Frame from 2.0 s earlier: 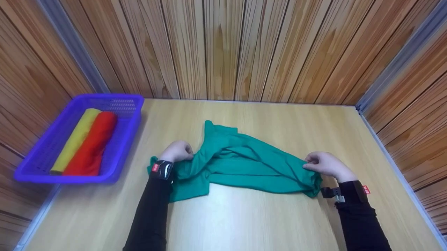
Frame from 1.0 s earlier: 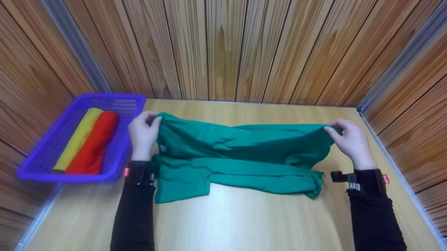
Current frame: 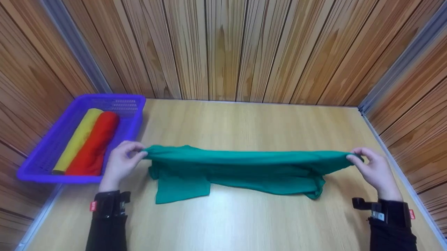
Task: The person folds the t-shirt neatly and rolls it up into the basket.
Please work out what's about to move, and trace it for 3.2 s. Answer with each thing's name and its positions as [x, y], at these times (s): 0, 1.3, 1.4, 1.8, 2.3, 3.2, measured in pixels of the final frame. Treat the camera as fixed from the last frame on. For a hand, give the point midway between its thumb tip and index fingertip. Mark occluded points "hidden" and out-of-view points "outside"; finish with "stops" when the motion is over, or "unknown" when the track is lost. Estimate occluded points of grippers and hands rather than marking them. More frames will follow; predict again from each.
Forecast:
left hand: [150, 151] [185, 153] [188, 153] [192, 148] [192, 139] [180, 123]
right hand: [352, 156] [340, 179] [339, 179] [336, 179] [339, 176] [344, 159]

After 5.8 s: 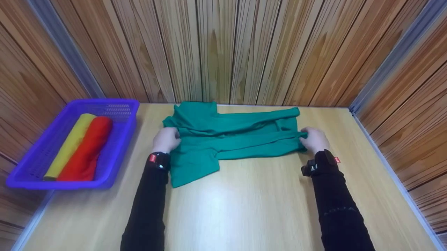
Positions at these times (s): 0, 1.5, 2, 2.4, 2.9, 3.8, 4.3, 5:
green t-shirt: hidden [231, 142] [230, 142] [229, 132] [228, 125] [228, 130] stops

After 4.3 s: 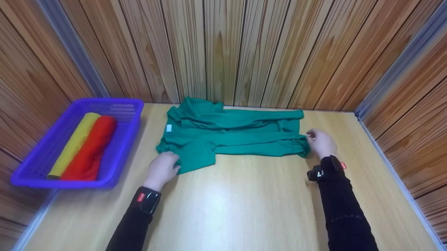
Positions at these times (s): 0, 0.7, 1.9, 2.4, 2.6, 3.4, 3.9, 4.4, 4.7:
green t-shirt: [232, 132] [232, 133] [232, 133] [233, 134] [233, 134] [236, 136] [237, 144] [239, 154] [237, 153]
left hand: [182, 165] [171, 176] [171, 175] [170, 162] [168, 152] [157, 132] [153, 144] [167, 162] [173, 156]
right hand: [310, 136] [305, 141] [308, 145] [315, 129] [317, 128] [338, 140] [343, 163] [333, 178] [326, 174]

